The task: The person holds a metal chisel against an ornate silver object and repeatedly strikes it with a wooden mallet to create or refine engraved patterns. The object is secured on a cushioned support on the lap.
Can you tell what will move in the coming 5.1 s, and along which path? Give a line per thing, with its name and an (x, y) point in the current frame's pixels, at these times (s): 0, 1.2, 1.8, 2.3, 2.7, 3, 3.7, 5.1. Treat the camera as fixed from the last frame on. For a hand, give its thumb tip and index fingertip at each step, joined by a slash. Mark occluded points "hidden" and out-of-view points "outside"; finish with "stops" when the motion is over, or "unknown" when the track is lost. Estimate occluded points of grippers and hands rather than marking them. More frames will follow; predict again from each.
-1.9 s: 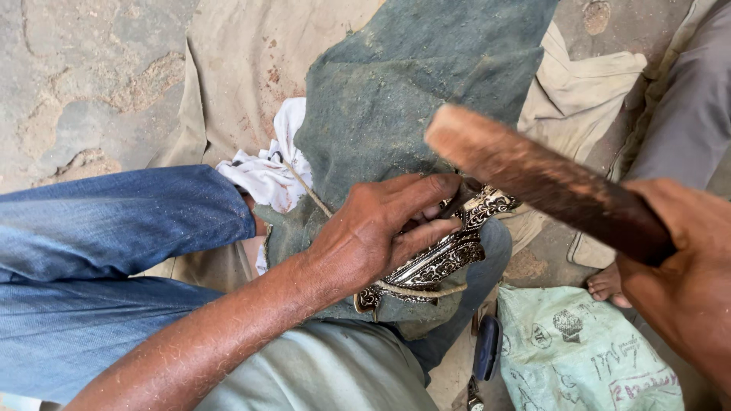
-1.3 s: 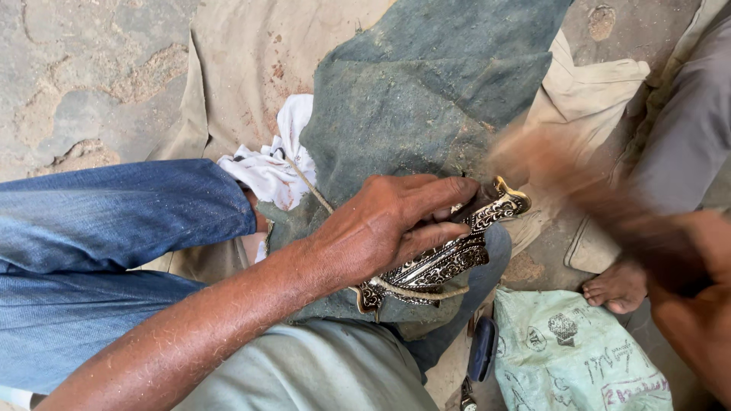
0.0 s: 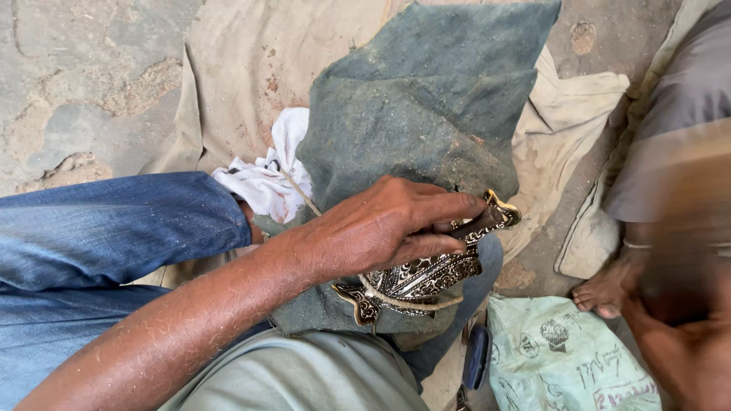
wooden mallet stick: (685, 228) (539, 275) (604, 275) (636, 123) (587, 121) (537, 184) (520, 167) (640, 153)
metal chisel: (474, 223) (347, 132) (437, 194) (423, 203) (423, 197) (425, 197) (429, 187) (464, 195)
left hand: (461, 257)/(483, 208) (372, 170)/(362, 145) (430, 221)/(435, 188) (432, 222)/(421, 189) (433, 219)/(423, 190) (435, 216)/(431, 177) (433, 209)/(429, 177) (458, 218)/(480, 175)
right hand: (634, 298)/(634, 275) (496, 306)/(510, 288) (531, 302)/(554, 286) (632, 241)/(649, 228) (629, 210)/(640, 179) (619, 208)/(621, 171) (596, 200)/(590, 175) (586, 223)/(616, 188)

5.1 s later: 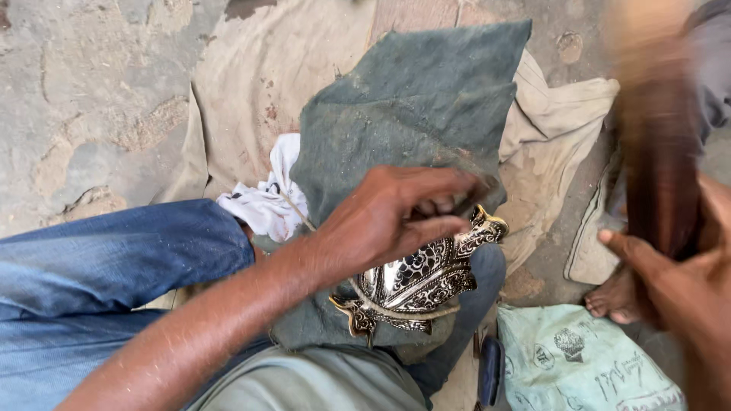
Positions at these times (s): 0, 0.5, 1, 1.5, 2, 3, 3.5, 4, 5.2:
wooden mallet stick: (660, 148) (567, 335) (664, 402) (528, 327) (615, 313) (596, 291) (586, 141) (597, 96) (623, 140)
metal chisel: (468, 203) (491, 248) (485, 267) (495, 246) (474, 240) (424, 202) (411, 194) (419, 193) (425, 196)
left hand: (464, 228)/(485, 180) (461, 269)/(520, 251) (463, 278)/(514, 271) (473, 264)/(501, 249) (453, 262)/(511, 241) (423, 229)/(430, 186) (420, 221)/(414, 176) (424, 220)/(420, 176) (427, 226)/(428, 181)
right hand: (608, 228)/(637, 188) (499, 366)/(527, 346) (512, 380)/(536, 364) (483, 370)/(502, 356) (544, 362)/(570, 352) (536, 337)/(555, 315) (634, 220)/(633, 181) (617, 189)/(585, 150) (629, 228)/(605, 200)

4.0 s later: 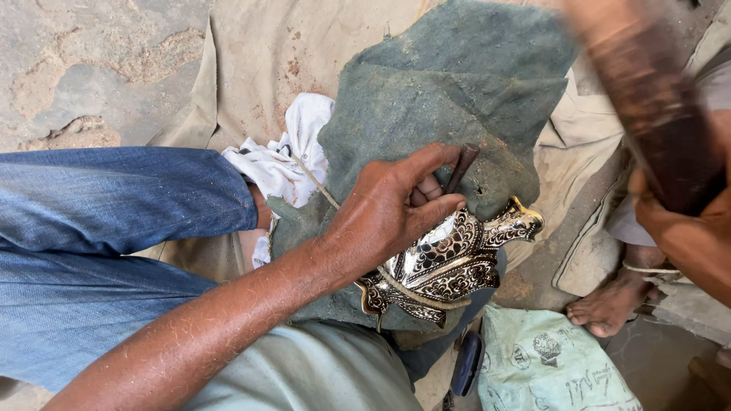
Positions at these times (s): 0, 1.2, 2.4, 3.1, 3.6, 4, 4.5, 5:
wooden mallet stick: (651, 103) (662, 155) (608, 212) (694, 283) (598, 200) (665, 151) (613, 107) (579, 175)
metal chisel: (458, 175) (466, 179) (471, 182) (477, 172) (469, 170) (433, 176) (437, 179) (441, 183)
left hand: (459, 205)/(462, 157) (463, 211)/(471, 163) (465, 211)/(488, 162) (473, 206)/(493, 155) (464, 198)/(476, 155) (440, 205)/(426, 178) (441, 207)/(437, 162) (444, 210)/(442, 167)
right hand: (649, 202)/(626, 158) (649, 243)/(629, 212) (638, 261)/(653, 230) (648, 239)/(673, 211) (638, 240)/(652, 224) (646, 241)/(657, 238) (649, 179)/(648, 166) (660, 204)/(645, 176)

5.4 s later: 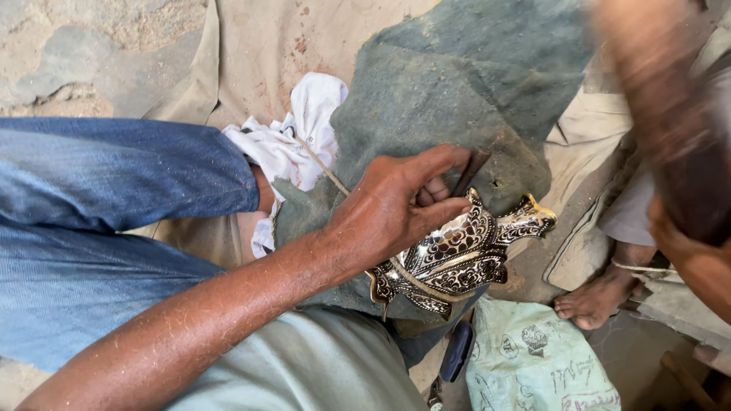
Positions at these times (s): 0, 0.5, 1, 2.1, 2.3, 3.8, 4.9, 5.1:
wooden mallet stick: (668, 126) (618, 172) (601, 198) (651, 135) (594, 174) (609, 207) (702, 188) (629, 213)
metal chisel: (467, 177) (471, 178) (472, 179) (470, 162) (468, 165) (477, 197) (452, 214) (444, 216)
left hand: (467, 208)/(470, 167) (467, 207)/(477, 165) (469, 208)/(482, 161) (468, 196)/(473, 158) (467, 196)/(469, 162) (472, 228)/(487, 179) (466, 243)/(447, 218) (461, 243)/(444, 214)
right hand: (662, 221)/(652, 196) (662, 236)/(655, 213) (658, 246)/(653, 223) (660, 233)/(657, 215) (650, 210)/(647, 194) (653, 269)/(656, 244) (650, 276)/(658, 247) (661, 281)/(674, 252)

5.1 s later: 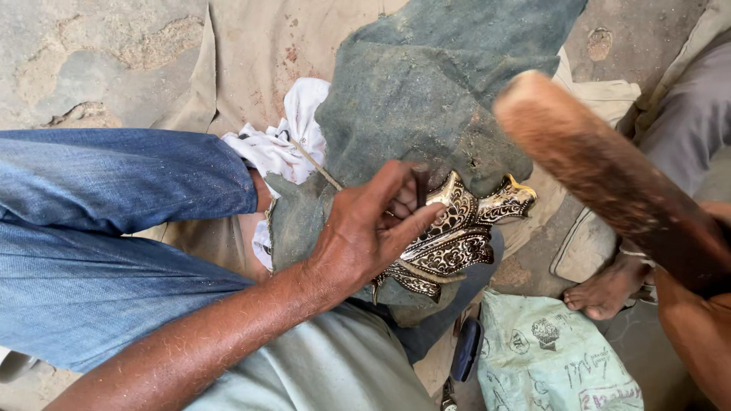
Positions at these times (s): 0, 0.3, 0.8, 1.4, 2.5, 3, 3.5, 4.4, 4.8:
wooden mallet stick: (617, 183) (587, 170) (539, 175) (584, 183) (686, 161) (612, 207) (568, 217) (685, 203) (587, 204)
metal chisel: (421, 190) (438, 193) (441, 194) (446, 195) (458, 196) (462, 196) (461, 200) (437, 180) (402, 217)
left hand: (440, 214)/(421, 187) (446, 222)/(443, 179) (446, 222)/(441, 184) (450, 223)/(451, 184) (453, 226)/(463, 184) (454, 228)/(467, 182) (454, 225)/(468, 186) (444, 210)/(435, 177) (411, 247)/(405, 214)
right hand: (655, 249)/(665, 218) (664, 241)/(672, 203) (627, 243)/(627, 200) (612, 261)/(605, 227) (635, 257)/(644, 233) (630, 268)/(631, 247) (639, 261)/(639, 223) (626, 193)/(632, 169) (528, 250)/(544, 237)

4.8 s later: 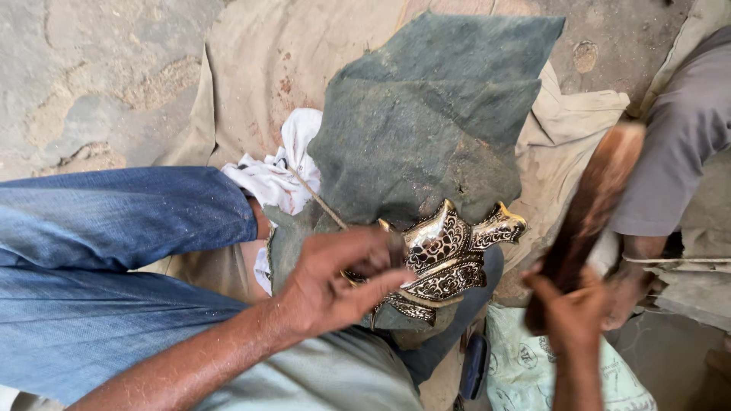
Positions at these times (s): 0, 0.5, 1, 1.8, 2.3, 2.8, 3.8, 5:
wooden mallet stick: (583, 223) (437, 368) (428, 347) (428, 347) (428, 347) (446, 320) (544, 263) (450, 318)
metal chisel: (395, 253) (417, 313) (426, 334) (427, 333) (441, 333) (545, 232) (534, 237) (370, 249)
ornate engraved metal vase: (432, 260) (432, 260) (432, 255) (416, 241) (402, 240) (413, 256) stops
left hand: (405, 283)/(397, 251) (409, 338)/(412, 312) (416, 358)/(418, 338) (425, 361)/(423, 339) (447, 356)/(438, 342) (538, 256)/(540, 228) (522, 249)/(536, 228) (377, 257)/(381, 240)
right hand: (526, 272)/(541, 258) (436, 349)/(457, 318) (467, 272)/(484, 254) (470, 209)/(451, 206) (458, 219)/(456, 212) (439, 339)/(452, 304) (570, 315)/(596, 280) (451, 309)/(442, 300)

